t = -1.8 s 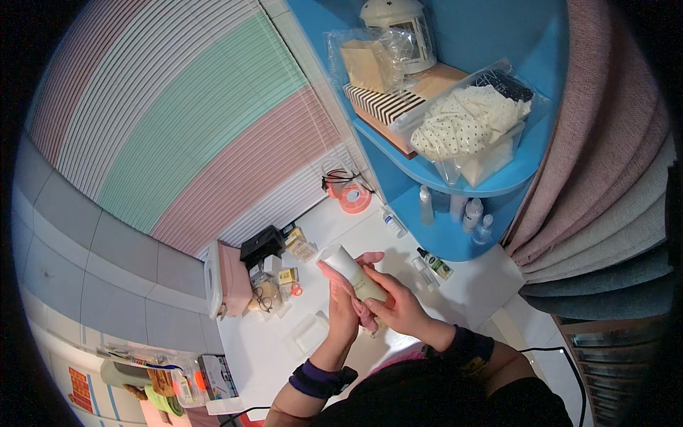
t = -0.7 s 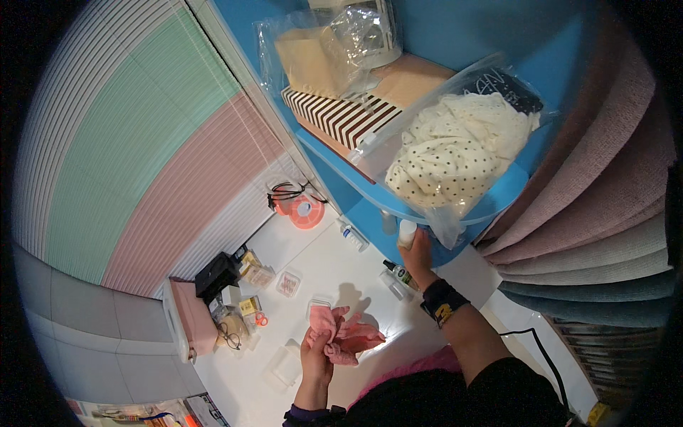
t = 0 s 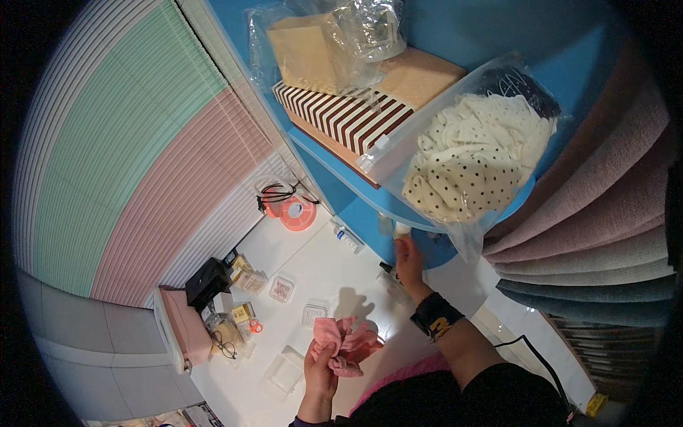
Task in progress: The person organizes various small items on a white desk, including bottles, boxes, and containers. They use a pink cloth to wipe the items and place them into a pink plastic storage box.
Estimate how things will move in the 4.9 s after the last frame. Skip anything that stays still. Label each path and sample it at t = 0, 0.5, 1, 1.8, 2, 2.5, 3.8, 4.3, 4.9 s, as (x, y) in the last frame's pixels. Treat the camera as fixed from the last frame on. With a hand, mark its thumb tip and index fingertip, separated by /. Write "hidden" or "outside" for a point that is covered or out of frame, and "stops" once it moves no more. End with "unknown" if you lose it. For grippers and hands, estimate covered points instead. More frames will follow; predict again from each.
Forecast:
pink cloth: (345, 343) (342, 346) (344, 345) (323, 342) (314, 346) (311, 346) (352, 366) (347, 359) (315, 364)
green-label spray bottle with black nozzle: (393, 273) (393, 273) (398, 275) (341, 331) (341, 348) (338, 345) (333, 329) (347, 317) (353, 327)
left hand: (330, 343)/(330, 333) (330, 349)/(328, 335) (333, 345)/(331, 330) (314, 351)/(316, 322) (306, 354)/(306, 333) (291, 348)/(286, 323) (319, 342)/(338, 324) (341, 347)/(344, 338) (328, 382)/(290, 333)
right hand: (394, 248)/(399, 240) (378, 239)/(381, 227) (405, 288)/(405, 271) (364, 360)/(356, 329) (359, 376)/(345, 347) (349, 377)/(339, 350) (356, 362)/(347, 330) (364, 349)/(359, 319) (367, 359)/(346, 334)

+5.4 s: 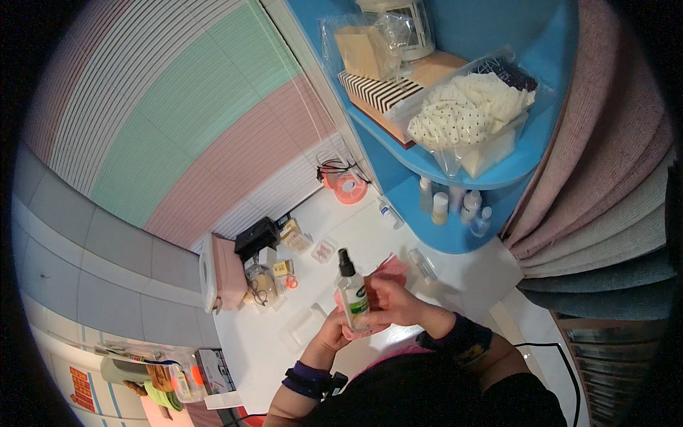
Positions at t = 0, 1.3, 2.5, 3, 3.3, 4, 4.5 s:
pink cloth: (376, 284) (321, 270) (363, 310) (369, 300) (362, 303) stops
green-label spray bottle with black nozzle: (353, 292) (330, 298) (369, 278) (400, 256) (452, 239) (458, 218) (456, 218)
left hand: (352, 321)/(365, 293) (299, 281)/(312, 261) (341, 283)/(368, 278) (358, 285)/(369, 282) (351, 289)/(366, 288) (350, 292)/(365, 291) (350, 294)/(364, 292)
right hand: (364, 320)/(350, 286) (354, 319)/(344, 295) (376, 295)/(374, 267) (395, 280)/(399, 257) (436, 258)/(447, 244) (448, 232)/(461, 221) (437, 254)/(451, 239)

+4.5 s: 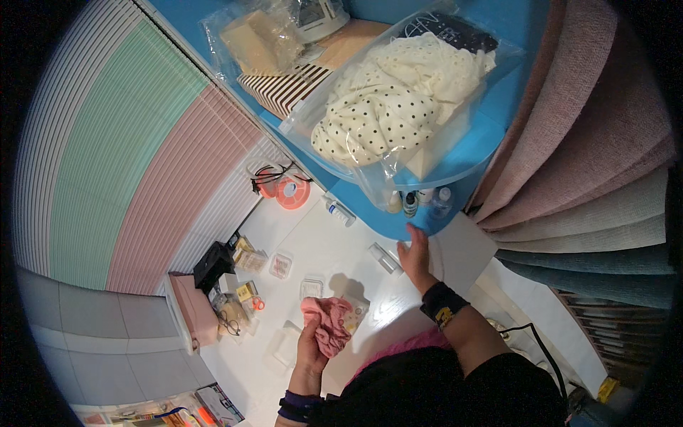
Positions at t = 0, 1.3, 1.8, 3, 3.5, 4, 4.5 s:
pink cloth: (329, 322) (287, 308) (280, 306) (290, 316) (322, 312) (340, 308) (345, 307)
small clear bottle with white cap: (384, 258) (330, 333) (310, 330) (286, 307) (342, 299) (361, 295) (418, 231)
left hand: (315, 314)/(329, 306) (286, 318)/(277, 300) (257, 325)/(275, 296) (310, 312)/(286, 297) (348, 325)/(328, 296) (350, 306)/(348, 304) (351, 308)/(346, 303)
right hand: (398, 243)/(410, 224) (338, 346)/(322, 324) (332, 351)/(317, 321) (330, 332)/(321, 309) (338, 312)/(333, 290) (356, 305)/(352, 282) (408, 238)/(414, 221)

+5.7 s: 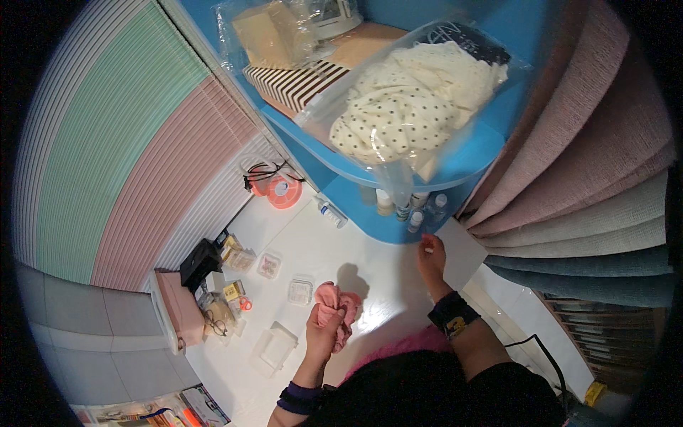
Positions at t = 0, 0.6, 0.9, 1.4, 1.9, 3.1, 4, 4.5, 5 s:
pink cloth: (336, 309) (314, 303) (295, 310) (272, 341) outside outside outside outside outside
blue-label clear spray bottle: (331, 212) (324, 209) (329, 220) (276, 353) outside outside outside outside outside
left hand: (342, 311)/(338, 306) (321, 315)/(317, 313) (298, 319)/(292, 313) (257, 348)/(266, 330) outside outside outside outside outside
right hand: (417, 245)/(421, 234) (336, 230)/(330, 211) (337, 233)/(332, 214) (318, 348)/(293, 325) outside/(275, 426) outside outside outside outside

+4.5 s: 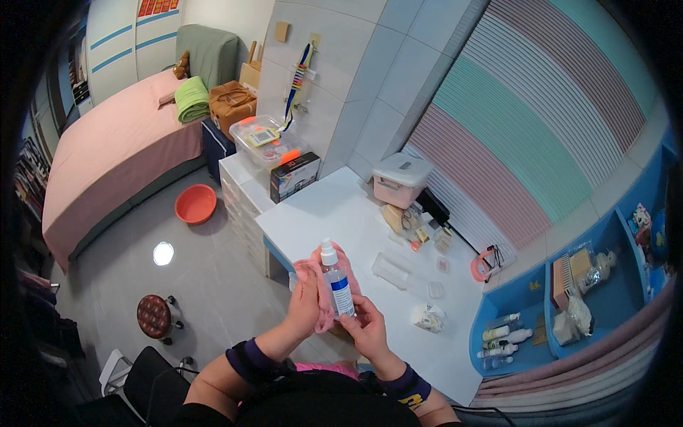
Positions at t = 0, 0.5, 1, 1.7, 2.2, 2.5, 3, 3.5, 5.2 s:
pink cloth: (317, 286) (349, 293) (410, 318) (444, 323) (452, 317) (452, 315) (439, 309) (410, 305) (285, 234)
blue-label clear spray bottle: (338, 286) (377, 282) (450, 317) (486, 335) (484, 362) (482, 362) (489, 358) stops
translucent plastic box: (391, 270) (391, 270) (391, 270) (391, 270) (391, 270) (391, 270) (391, 270) (391, 272) (306, 269)
left hand: (308, 265)/(314, 252) (361, 298)/(360, 286) (415, 315)/(415, 317) (447, 319)/(443, 317) (454, 312)/(451, 312) (455, 311)/(451, 310) (443, 306)/(438, 303) (411, 299)/(406, 297) (293, 252)/(273, 229)
right hand: (338, 317)/(344, 295) (365, 321)/(373, 304) (421, 330)/(435, 324) (463, 340)/(470, 342) (467, 365)/(472, 370) (465, 365)/(471, 368) (456, 355)/(465, 356) (414, 294)/(419, 278) (324, 273)/(319, 276)

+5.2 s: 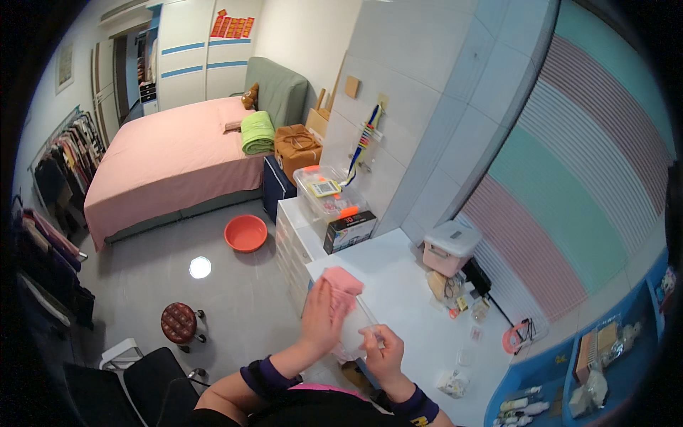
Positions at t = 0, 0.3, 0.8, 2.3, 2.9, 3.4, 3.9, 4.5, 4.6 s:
pink cloth: (339, 290) (335, 293) (333, 285) (351, 304) (357, 310) (327, 340) (322, 303) (378, 318) (354, 297)
translucent plastic box: (350, 323) (359, 316) (358, 325) (368, 336) (372, 345) (361, 365) (359, 353) (382, 349) (374, 343)
left hand: (343, 307)/(329, 283) (331, 308)/(319, 282) (318, 289)/(334, 277) (346, 321)/(357, 298) (367, 339)/(374, 304) (340, 332)/(342, 338) (309, 290)/(326, 291) (367, 330)/(368, 307) (353, 312)/(354, 293)
right hand: (368, 332)/(363, 333) (380, 330)/(375, 333) (388, 339)/(392, 346) (387, 355)/(385, 345) (394, 359)/(385, 346) (393, 377)/(382, 361) (406, 357)/(394, 368) (424, 339)/(399, 343) (422, 341)/(398, 354)

